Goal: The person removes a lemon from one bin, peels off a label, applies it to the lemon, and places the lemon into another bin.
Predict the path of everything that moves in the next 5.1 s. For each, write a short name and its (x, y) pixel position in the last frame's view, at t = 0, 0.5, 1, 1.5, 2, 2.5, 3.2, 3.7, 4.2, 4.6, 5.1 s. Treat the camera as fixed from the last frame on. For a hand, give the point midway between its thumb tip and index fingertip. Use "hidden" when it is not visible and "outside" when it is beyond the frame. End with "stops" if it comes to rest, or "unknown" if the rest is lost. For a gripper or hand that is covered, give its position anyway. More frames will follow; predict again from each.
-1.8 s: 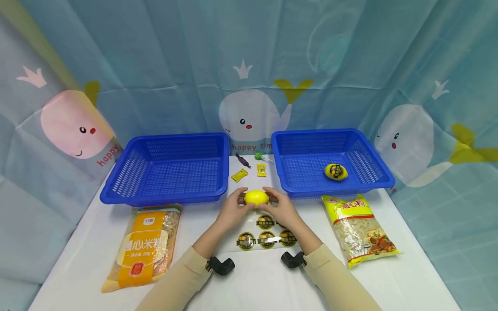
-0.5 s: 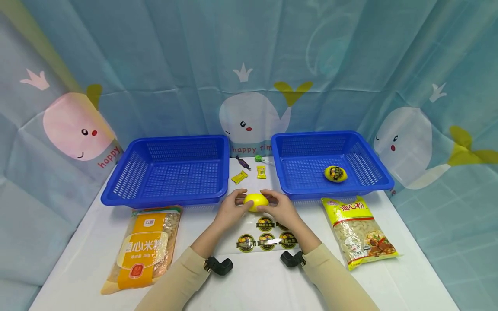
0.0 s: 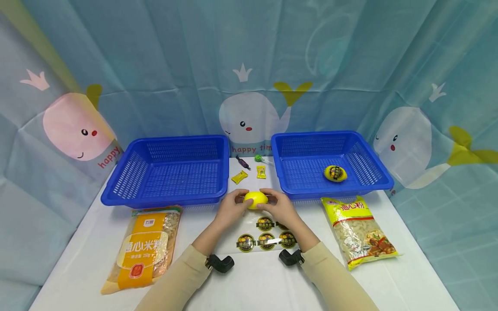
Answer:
round black and gold label: (246, 243) (246, 243) (246, 243) (246, 243) (246, 243) (246, 243) (246, 243) (246, 248) (246, 244) (247, 232) (237, 228)
left hand: (246, 197) (246, 198) (246, 198) (247, 199) (246, 196) (245, 197) (236, 212) (242, 234) (241, 242) (239, 229) (235, 224)
right hand: (253, 199) (252, 200) (253, 199) (252, 201) (252, 199) (253, 200) (261, 229) (264, 232) (263, 228) stops

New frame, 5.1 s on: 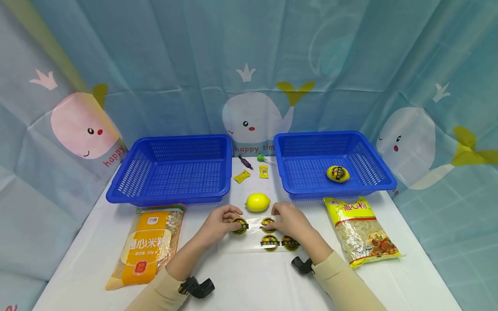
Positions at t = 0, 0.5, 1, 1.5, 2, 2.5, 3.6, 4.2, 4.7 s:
yellow lemon: (258, 202) (258, 202) (257, 203) (258, 203) (262, 212) (262, 212) (264, 210) (263, 207) (263, 206)
round black and gold label: (240, 226) (243, 226) (241, 222) (243, 218) (247, 213) (249, 214) (257, 211) (259, 208) (260, 206)
left hand: (237, 222) (238, 226) (236, 224) (240, 217) (246, 212) (247, 213) (248, 213) (249, 209) (249, 208)
right hand: (264, 225) (259, 208) (247, 203) (253, 198) (256, 205) (255, 205) (259, 201) stops

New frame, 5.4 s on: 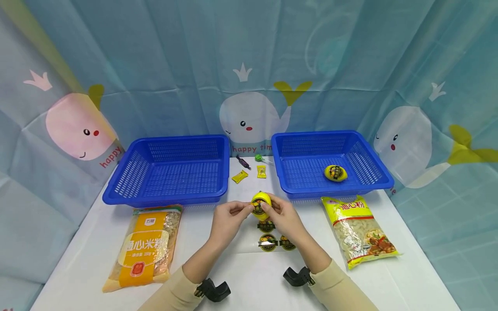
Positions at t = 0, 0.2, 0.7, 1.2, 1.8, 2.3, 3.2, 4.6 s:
left hand: (248, 208) (248, 207) (248, 208) (248, 208) (249, 208) (251, 213) (251, 214) (262, 210)
right hand: (257, 200) (256, 199) (255, 200) (253, 200) (253, 199) (254, 200) (253, 201) (301, 175)

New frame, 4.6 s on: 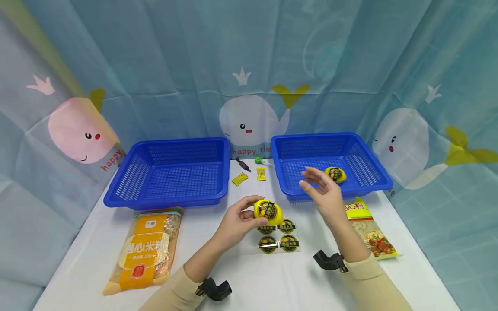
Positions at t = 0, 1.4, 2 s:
yellow lemon: (268, 213) (278, 191) hidden
round black and gold label: (268, 211) (281, 189) hidden
left hand: (262, 211) (274, 188) unknown
right hand: (300, 176) (378, 178) unknown

